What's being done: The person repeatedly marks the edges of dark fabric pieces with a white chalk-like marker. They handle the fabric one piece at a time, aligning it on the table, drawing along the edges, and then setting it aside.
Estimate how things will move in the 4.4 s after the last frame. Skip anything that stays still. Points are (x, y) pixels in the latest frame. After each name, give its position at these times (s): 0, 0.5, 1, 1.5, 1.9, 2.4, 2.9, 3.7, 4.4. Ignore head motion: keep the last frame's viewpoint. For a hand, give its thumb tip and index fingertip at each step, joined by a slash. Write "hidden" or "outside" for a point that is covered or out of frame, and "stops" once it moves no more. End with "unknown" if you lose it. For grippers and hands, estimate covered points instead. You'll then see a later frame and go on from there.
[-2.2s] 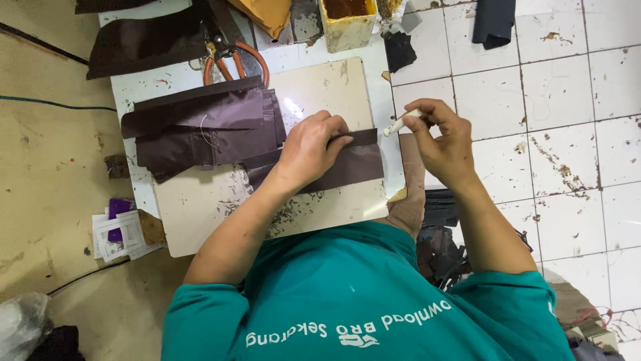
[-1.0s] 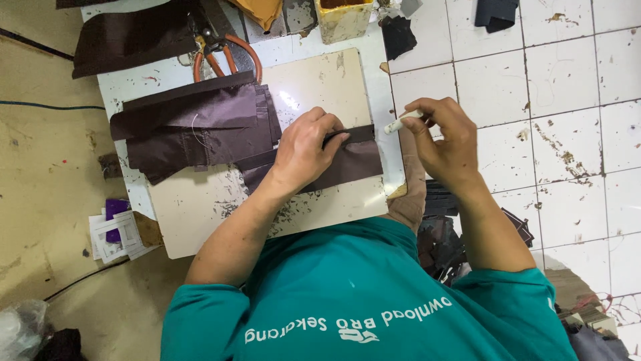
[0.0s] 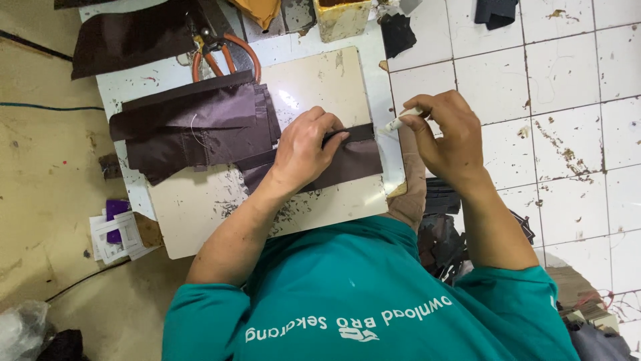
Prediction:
white marker stick: (401, 119) (386, 127) (383, 148) (390, 139) (387, 161) (416, 162) (388, 131) (388, 126) (427, 25)
dark brown fabric piece with black band: (322, 158) (322, 158) (324, 162) (323, 161) (323, 161) (319, 163) (328, 154) (336, 137) (353, 147)
left hand: (342, 136)/(338, 131) (342, 136)/(339, 132) (342, 141)/(341, 137) (342, 140)/(340, 136) (341, 140)/(339, 136) (331, 144)/(329, 140) (298, 163)/(281, 165) (305, 146)/(298, 145) (331, 122)/(321, 129)
right hand: (403, 113)/(404, 105) (384, 122)/(384, 117) (383, 146)/(380, 138) (392, 134)/(392, 128) (388, 158)/(387, 152) (410, 159)/(411, 151) (389, 120)/(391, 122) (389, 119)/(387, 116) (439, 13)/(442, 6)

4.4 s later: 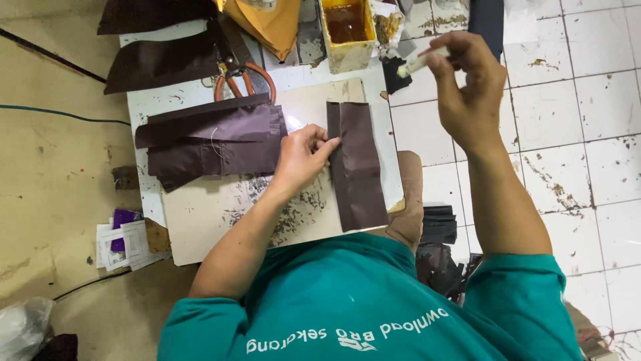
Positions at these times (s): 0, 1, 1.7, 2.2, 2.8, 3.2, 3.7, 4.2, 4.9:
white marker stick: (422, 61) (355, 1) (358, 61) (379, 84) (372, 88) (373, 110) (376, 131) (393, 144) (378, 134)
dark brown fabric piece with black band: (357, 164) (350, 161) (350, 158) (351, 158) (351, 159) (351, 159) (352, 162) (351, 157) (350, 144)
left hand: (337, 142)/(328, 148) (327, 135)/(325, 137) (327, 135)/(321, 128) (331, 138)/(322, 129) (331, 139)/(321, 127) (329, 142)/(319, 130) (329, 145)/(320, 131) (328, 143)/(320, 127) (324, 131)/(319, 117)
right hand: (431, 52)/(433, 47) outside (357, 44)/(356, 45) (381, 76)/(381, 71) (372, 80)/(374, 75) (371, 104)/(374, 98) (374, 126)/(375, 119) (397, 139)/(397, 133) (378, 129)/(379, 124)

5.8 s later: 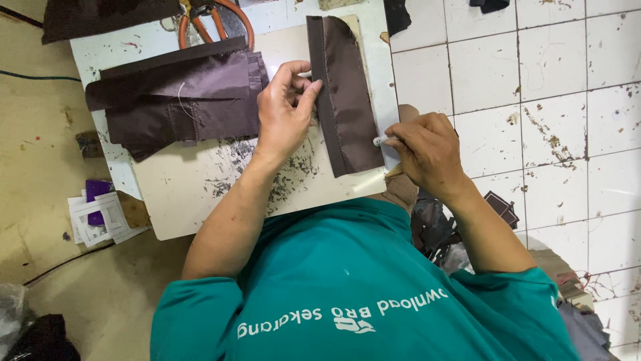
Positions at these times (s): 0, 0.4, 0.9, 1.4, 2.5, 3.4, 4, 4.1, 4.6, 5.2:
white marker stick: (386, 139) (389, 160) (452, 131) outside (385, 38) (380, 86) (433, 32) (412, 61) (382, 89) (385, 121)
dark brown fabric piece with black band: (345, 96) (343, 96) (343, 96) (301, 115) (306, 126) (303, 124) stops
left hand: (319, 82)/(312, 70) (320, 82)/(314, 71) (325, 96)/(318, 94) (294, 142)/(298, 173) (303, 148)/(309, 155) (300, 141)/(310, 151) stops
right hand: (387, 140)/(389, 133) (396, 160)/(394, 155) (459, 128)/(461, 125) outside (385, 22)/(383, 15) (379, 78)/(382, 72) (434, 24)/(441, 27) (416, 49)/(426, 55) (381, 85)/(384, 80) (384, 114)/(385, 108)

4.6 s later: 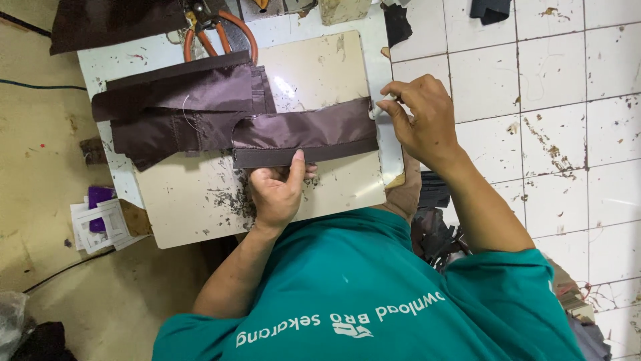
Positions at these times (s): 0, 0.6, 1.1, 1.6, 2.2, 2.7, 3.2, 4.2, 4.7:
white marker stick: (383, 104) (385, 135) (384, 142) (378, 137) (369, 128) (320, 130) (323, 127) (319, 136) (318, 139)
dark brown fabric piece with black band: (306, 134) (305, 134) (304, 134) (305, 133) (17, 49) outside outside outside outside
left hand: (304, 156)/(313, 166) (304, 154)/(313, 164) (304, 154)/(312, 163) (304, 153)/(312, 163) outside unknown
right hand: (382, 100)/(385, 95) (385, 129)/(385, 123) (385, 140)/(384, 138) (387, 142)/(387, 141) (381, 129)/(379, 121) (323, 134)/(319, 123) (323, 132)/(322, 119) (317, 140)/(317, 127) (316, 143)/(315, 128)

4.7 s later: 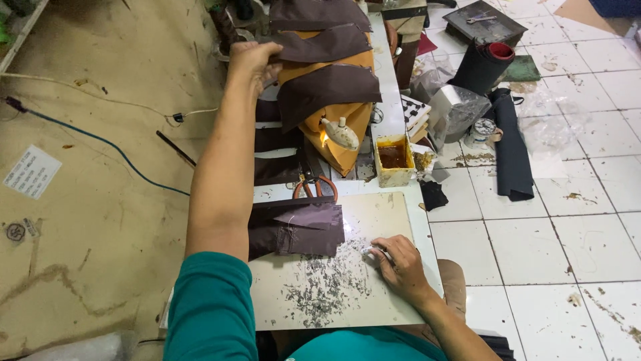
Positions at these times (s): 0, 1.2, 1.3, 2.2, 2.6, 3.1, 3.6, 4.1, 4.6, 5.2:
white marker stick: (374, 250) (377, 249) (377, 249) (417, 231) (430, 235) (448, 224) (455, 215) (418, 155) (392, 147) (405, 173)
dark brown fabric piece with black band: (283, 215) (283, 215) (283, 215) (283, 215) (285, 213) (323, 233) (369, 264) stops
left hand: (281, 48)/(267, 50) (279, 55)/(257, 40) (282, 53)/(256, 39) (308, 205)/(312, 197) (310, 201)/(313, 197) (328, 213)/(332, 208) (389, 245)/(387, 247) stops
right hand: (372, 252)/(372, 242) (374, 250)/(373, 240) (374, 250)/(374, 240) (421, 226)/(424, 222) (437, 228)/(438, 225) (458, 220)/(460, 217) (463, 211)/(464, 208) (421, 152)/(419, 150) (391, 141)/(391, 140) (401, 164)/(400, 166)

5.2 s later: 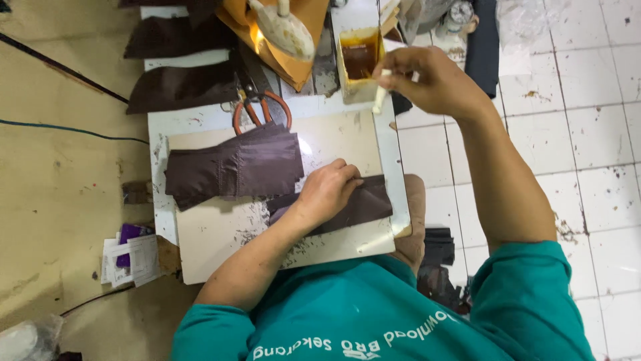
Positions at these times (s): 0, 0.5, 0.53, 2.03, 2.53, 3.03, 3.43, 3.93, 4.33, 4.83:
white marker stick: (382, 92) (405, 169) (404, 170) (394, 191) (416, 183) (394, 189) (395, 205) (463, 163) (432, 78) (379, 51)
dark brown fabric piece with black band: (335, 205) (338, 203) (339, 203) (341, 204) (340, 201) (339, 200) (338, 200) (382, 194) (365, 179) (361, 179)
left hand: (360, 180)/(355, 179) (356, 184)/(355, 180) (356, 184)/(355, 180) (356, 186)/(357, 181) (353, 181)/(355, 177) (352, 180)/(354, 176) (352, 180)/(354, 176) (355, 191)/(350, 189) (343, 150)/(338, 156) (342, 156)/(337, 150)
right hand: (378, 79)/(376, 82) (407, 165)/(405, 159) (406, 166)/(404, 160) (393, 187)/(391, 182) (418, 180)/(416, 174) (391, 187)/(391, 181) (394, 204)/(395, 200) (471, 159)/(469, 156) (443, 71)/(442, 69) (381, 44)/(380, 41)

